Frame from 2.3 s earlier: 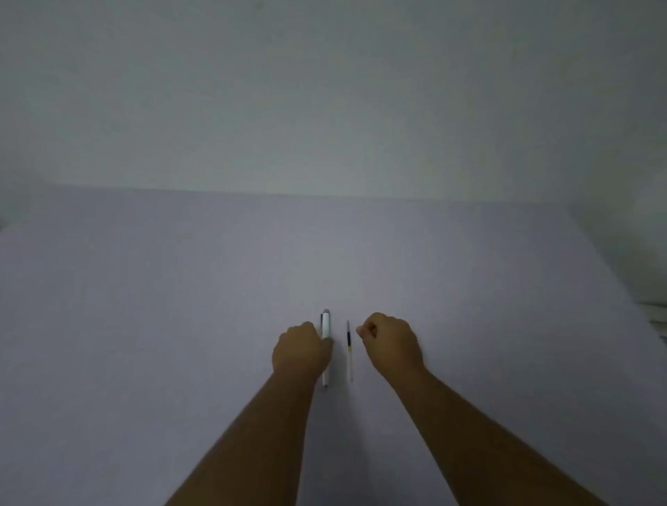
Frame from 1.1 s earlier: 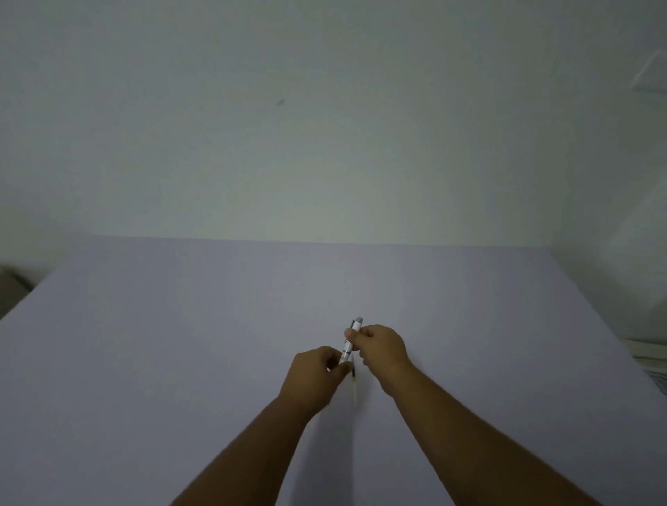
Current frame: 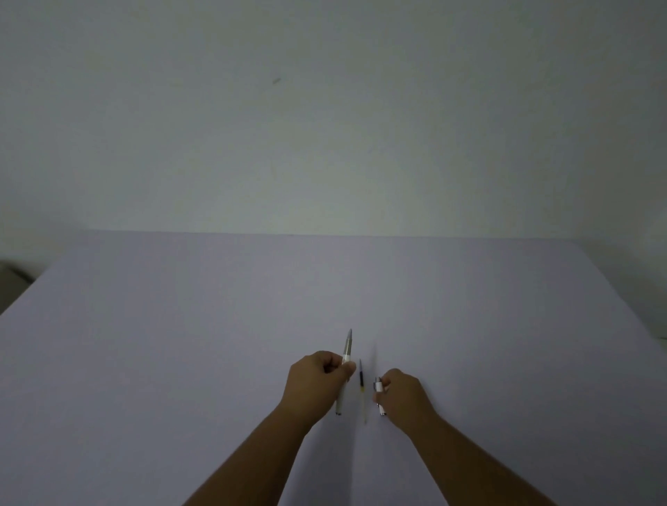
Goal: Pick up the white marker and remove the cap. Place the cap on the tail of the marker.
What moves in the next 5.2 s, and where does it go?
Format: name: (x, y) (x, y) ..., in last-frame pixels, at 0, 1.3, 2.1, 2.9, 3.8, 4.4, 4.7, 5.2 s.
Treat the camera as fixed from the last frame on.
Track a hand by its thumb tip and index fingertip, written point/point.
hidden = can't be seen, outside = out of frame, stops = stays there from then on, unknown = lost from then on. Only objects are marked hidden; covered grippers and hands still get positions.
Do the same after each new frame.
white pen barrel: (343, 384) (354, 357) (359, 356) (364, 352) (365, 353) (359, 351) (348, 345) (342, 351)
silver pen grip section: (348, 343) (371, 350) (375, 354) (375, 353) (377, 353) (405, 320) (407, 329) (404, 394)
white ink refill with black tip: hidden hidden hidden hidden hidden (376, 342) (366, 333) (358, 340)
left hand: (352, 359)/(350, 371) (352, 349)/(355, 351) (357, 350)/(356, 355) (364, 344)/(364, 341) (364, 346)/(363, 344) (363, 344)/(371, 335) (355, 337)/(365, 332) (349, 344)/(357, 339)
right hand: (377, 392)/(382, 391) (366, 347)/(363, 352) (369, 334)/(370, 351) (375, 344)/(378, 347) (375, 342)/(374, 350) (401, 304)/(394, 306) (394, 319)/(389, 319) (400, 386)/(399, 386)

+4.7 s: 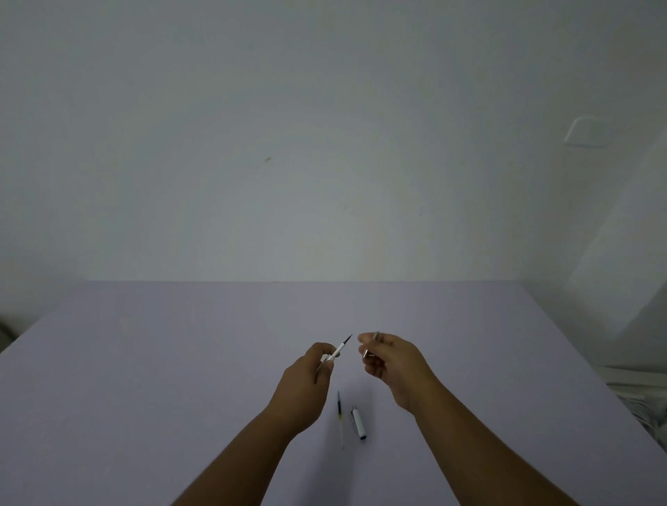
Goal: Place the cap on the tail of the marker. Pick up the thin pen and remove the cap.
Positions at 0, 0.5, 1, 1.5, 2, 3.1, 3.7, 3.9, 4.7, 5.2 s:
white pen barrel: (324, 361) (320, 371) (324, 378) (324, 385) (330, 383) (322, 389) (310, 396) (302, 402) (305, 406) (321, 408)
silver pen grip section: (370, 345) (376, 416) (366, 419) stops
white ink refill with black tip: (338, 351) (332, 349) (333, 353) (334, 362) (354, 346) (364, 401) hidden hidden hidden (363, 400)
clear ink refill with yellow band: (341, 418) (341, 418) (341, 418) (341, 418) (341, 418) (341, 418) (340, 418) (340, 420) (329, 379) (344, 381)
left hand: (329, 353)/(337, 350) (326, 364)/(332, 361) (328, 372)/(336, 368) (330, 376)/(336, 375) (332, 374)/(338, 375) (328, 386)/(331, 384) (315, 392)/(317, 389) (308, 396)/(310, 393) (311, 401)/(313, 399) (327, 404)/(328, 401)
right hand: (360, 339)/(356, 340) (373, 410)/(373, 411) (368, 413)/(370, 413) (355, 373)/(351, 373) (369, 340)/(367, 342) (361, 397)/(368, 405) (334, 391)/(347, 399) (337, 394)/(348, 398) (340, 361)/(336, 372) (359, 363)/(353, 371)

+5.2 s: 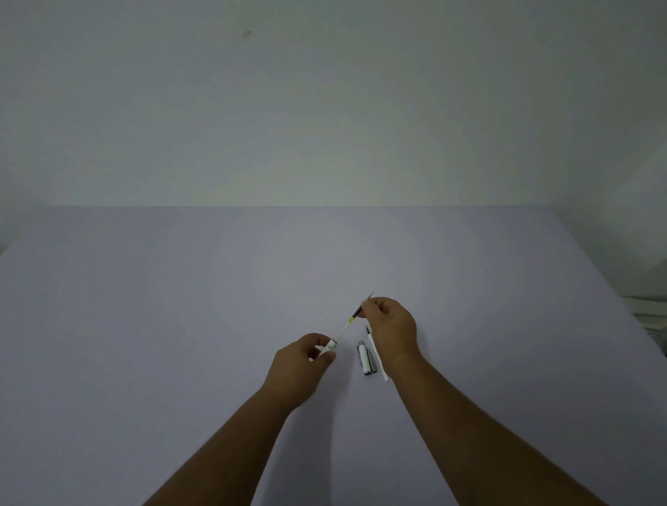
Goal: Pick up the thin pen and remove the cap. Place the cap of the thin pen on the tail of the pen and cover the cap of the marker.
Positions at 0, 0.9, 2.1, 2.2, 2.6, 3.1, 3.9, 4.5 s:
white pen barrel: (325, 348) (319, 345) (325, 343) (326, 342) (329, 338) (340, 332) stops
silver pen grip section: (372, 361) (372, 361) (349, 320) (350, 319) (345, 324) (353, 327) (354, 316) (351, 321)
clear ink refill with yellow band: (351, 320) (329, 334) (336, 335) (336, 335) hidden hidden hidden hidden
left hand: (332, 344)/(333, 341) (330, 331)/(334, 333) (333, 332)/(338, 335) (333, 333)/(336, 342) (335, 330)/(337, 346) (345, 324)/(344, 338) (342, 316)/(341, 322) (345, 318)/(344, 321)
right hand: (369, 300)/(361, 309) (384, 348)/(380, 355) (352, 314)/(347, 308) (354, 314)/(349, 308) (347, 322)/(338, 315) (346, 305)/(353, 327) (348, 307)/(344, 310) (345, 306)/(346, 318)

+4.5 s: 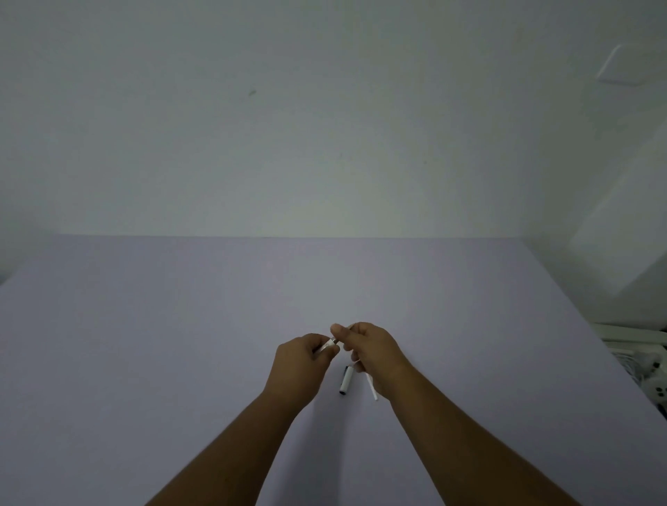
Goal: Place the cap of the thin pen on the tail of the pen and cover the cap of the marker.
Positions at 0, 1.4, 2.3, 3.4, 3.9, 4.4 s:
white pen barrel: (326, 345) (324, 347) (312, 370) (341, 375) (347, 393) (349, 394)
white pen cap with clip: (346, 380) (346, 380) (343, 314) (346, 327) (343, 351) (349, 354)
silver pen grip section: (338, 338) (334, 336) (318, 331) hidden hidden hidden
white ink refill with black tip: (371, 383) (371, 383) (371, 383) (371, 383) (366, 368) (366, 370)
left hand: (333, 336)/(332, 339) (332, 343)/(333, 339) (319, 361)/(322, 356) (347, 363)/(352, 360) (349, 377)/(341, 373) (351, 381)/(346, 378)
right hand: (332, 325)/(334, 336) (336, 320)/(333, 331) (341, 307)/(338, 312) (346, 316)/(344, 324) (373, 375)/(371, 371) (369, 381)/(368, 376)

